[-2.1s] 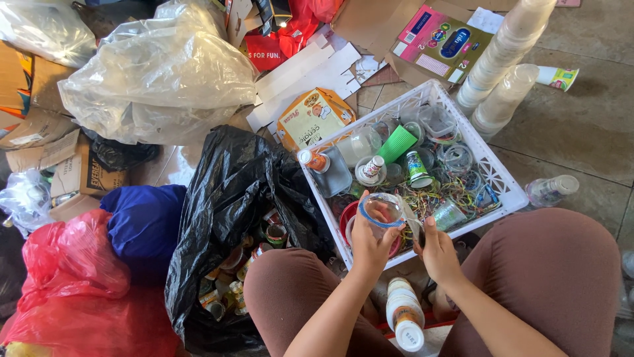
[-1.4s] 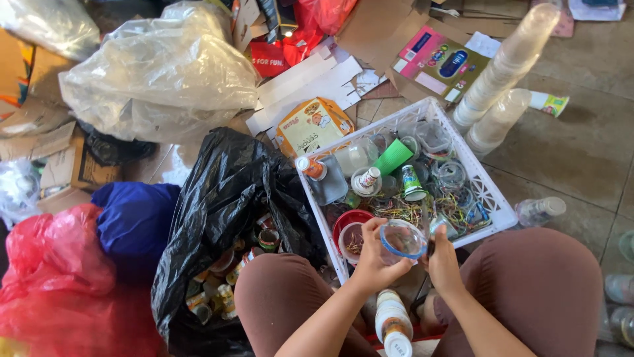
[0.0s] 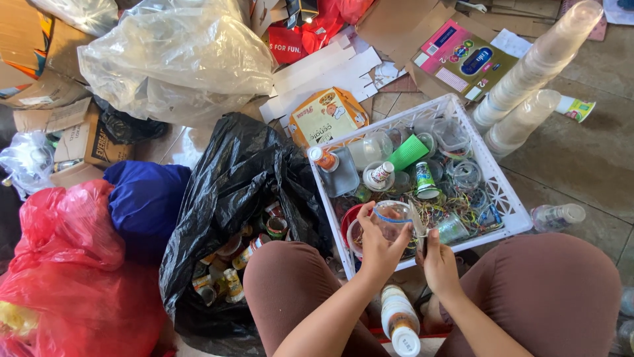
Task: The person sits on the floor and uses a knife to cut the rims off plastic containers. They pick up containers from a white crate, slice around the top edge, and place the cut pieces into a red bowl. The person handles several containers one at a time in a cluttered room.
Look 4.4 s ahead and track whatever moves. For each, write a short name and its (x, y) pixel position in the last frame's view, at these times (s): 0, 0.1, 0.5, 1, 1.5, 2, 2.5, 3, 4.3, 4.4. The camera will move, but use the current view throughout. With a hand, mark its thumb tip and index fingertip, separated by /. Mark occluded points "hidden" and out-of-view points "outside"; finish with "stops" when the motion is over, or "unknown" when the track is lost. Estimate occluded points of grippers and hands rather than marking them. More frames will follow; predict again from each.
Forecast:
clear plastic cup with blue rim: (392, 218) (396, 219) (414, 228) (424, 239) (426, 237) (417, 229) (411, 225) (418, 234) (409, 227) (409, 228)
metal knife: (420, 233) (426, 228) (443, 230) (444, 248) (446, 243) (438, 244) (439, 232) (445, 238) (436, 256) (441, 255)
left hand: (409, 229)/(376, 206) (410, 231)/(375, 205) (416, 245)/(396, 209) (426, 259)/(416, 224) (430, 255)/(415, 223) (425, 243)/(398, 207) (421, 242)/(392, 205) (429, 253)/(403, 210) (413, 245)/(395, 201) (413, 246)/(397, 202)
right hand: (437, 232)/(423, 264) (443, 230)/(425, 261) (465, 226)/(433, 251) (467, 227)/(435, 233) (466, 226)/(432, 239) (450, 225)/(431, 256) (459, 227)/(430, 254) (470, 221)/(434, 238) (430, 236)/(426, 234) (429, 237)/(429, 232)

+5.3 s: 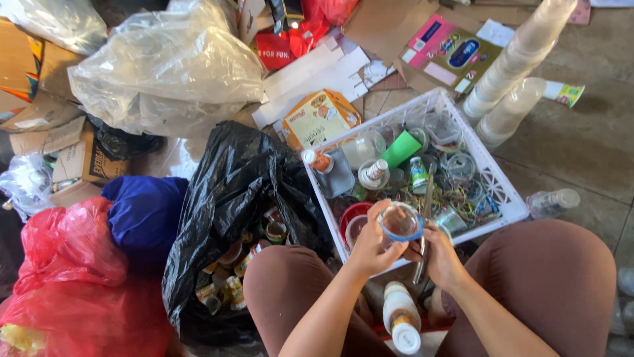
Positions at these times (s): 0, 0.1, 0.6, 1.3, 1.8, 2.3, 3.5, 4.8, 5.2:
clear plastic cup with blue rim: (400, 223) (398, 221) (394, 229) (402, 230) (402, 231) (396, 225) (389, 222) (384, 214) (390, 214)
metal knife: (425, 224) (423, 220) (421, 220) (428, 223) (427, 227) (420, 226) (412, 226) stops
left hand: (406, 244)/(388, 202) (405, 239)/(388, 198) (398, 221)/(380, 195) (406, 231)/(385, 197) (408, 228)/(383, 199) (398, 225)/(370, 195) (397, 226)/(364, 197) (391, 220)/(358, 192) (397, 225)/(372, 191)
right hand: (425, 232)/(417, 230) (423, 230)/(416, 230) (425, 229)/(415, 232) (431, 226)/(421, 233) (428, 228)/(420, 235) (421, 232)/(415, 240) (416, 238)/(402, 230) (415, 237)/(406, 237) (418, 234)/(409, 237)

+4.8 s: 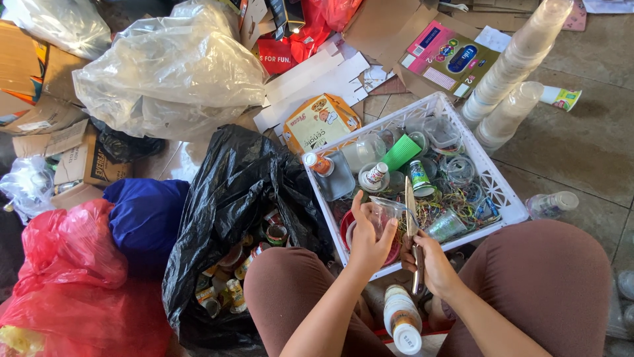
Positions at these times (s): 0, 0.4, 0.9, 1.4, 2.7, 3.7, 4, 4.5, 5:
clear plastic cup with blue rim: (385, 215) (391, 215) (401, 220) (395, 212) (371, 210) (347, 211) stops
metal knife: (413, 228) (415, 226) (425, 228) (437, 211) (429, 209) (391, 232) stops
left hand: (393, 222)/(359, 193) (398, 227)/(374, 193) (410, 236)/(387, 198) (399, 228)/(379, 192) (387, 216)/(359, 191) (345, 208)/(343, 185) (344, 208)/(342, 184) (345, 207)/(343, 185) (342, 199)/(337, 187)
right hand: (416, 239)/(407, 239) (419, 236)/(409, 239) (428, 230)/(421, 237) (440, 216)/(439, 193) (438, 220)/(434, 207) (414, 245)/(395, 222) (409, 248)/(394, 227) stops

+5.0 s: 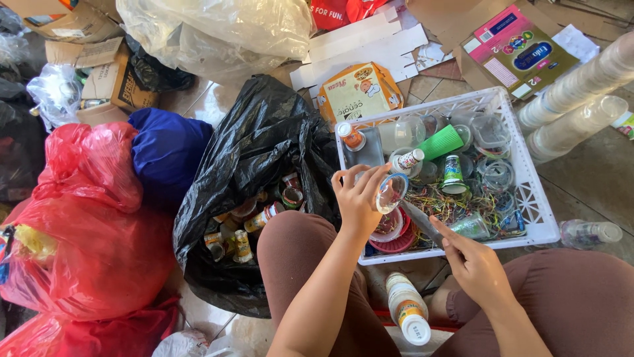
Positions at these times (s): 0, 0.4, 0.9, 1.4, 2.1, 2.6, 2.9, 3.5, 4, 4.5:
metal knife: (428, 226) (424, 226) (425, 224) (421, 227) (416, 228) (408, 230) (412, 228) (409, 228) (413, 237) (434, 257)
left hand: (389, 180)/(389, 166) (387, 178)/(384, 165) (384, 176)/(380, 166) (382, 174)/(378, 165) (382, 176)/(372, 166) (383, 176)/(369, 169) (392, 183)/(381, 172) (394, 186)/(375, 174) (394, 185)/(380, 172) (396, 193)/(383, 172)
right hand: (444, 245)/(434, 220) (442, 246)/(432, 218) (441, 245)/(431, 217) (439, 248)/(431, 221) (431, 248)/(422, 222) (424, 253)/(414, 226) (428, 249)/(419, 224) (426, 249)/(417, 222) (424, 248)/(413, 220) (433, 233)/(421, 207)

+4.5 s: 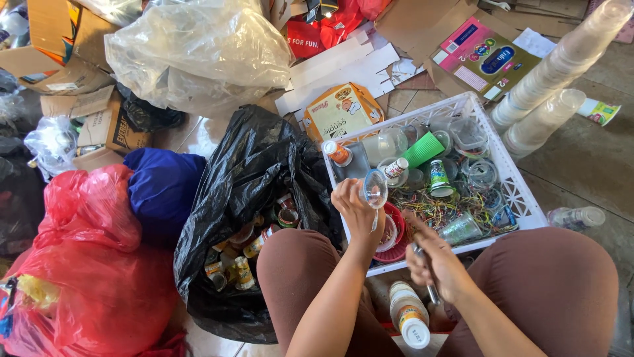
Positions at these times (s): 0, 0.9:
clear plastic cup with blue rim: (373, 189) (382, 202)
metal knife: (420, 256) (444, 224)
left hand: (379, 200)/(362, 181) (392, 217)/(376, 192)
right hand: (416, 233)/(403, 211) (424, 221)/(448, 203)

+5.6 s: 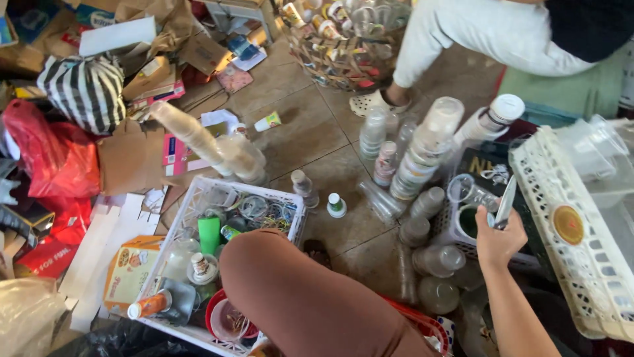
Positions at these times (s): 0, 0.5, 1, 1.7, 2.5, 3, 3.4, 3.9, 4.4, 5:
clear plastic cup with blue rim: (472, 192) (493, 206) (476, 213) (445, 226) (370, 202) hidden hidden hidden hidden hidden
metal knife: (504, 205) (528, 224) (516, 227) (481, 220) (383, 187) (364, 192) (373, 226) (392, 213) (326, 224) (259, 292)
right hand: (482, 211)/(498, 204) (503, 220)/(524, 213) (493, 227)/(508, 220) (465, 230)/(474, 223) (375, 204)/(387, 197) (359, 210)/(371, 199) (376, 242)/(383, 238) (388, 227)/(398, 227) (306, 198)/(305, 198) (251, 309)/(247, 299)

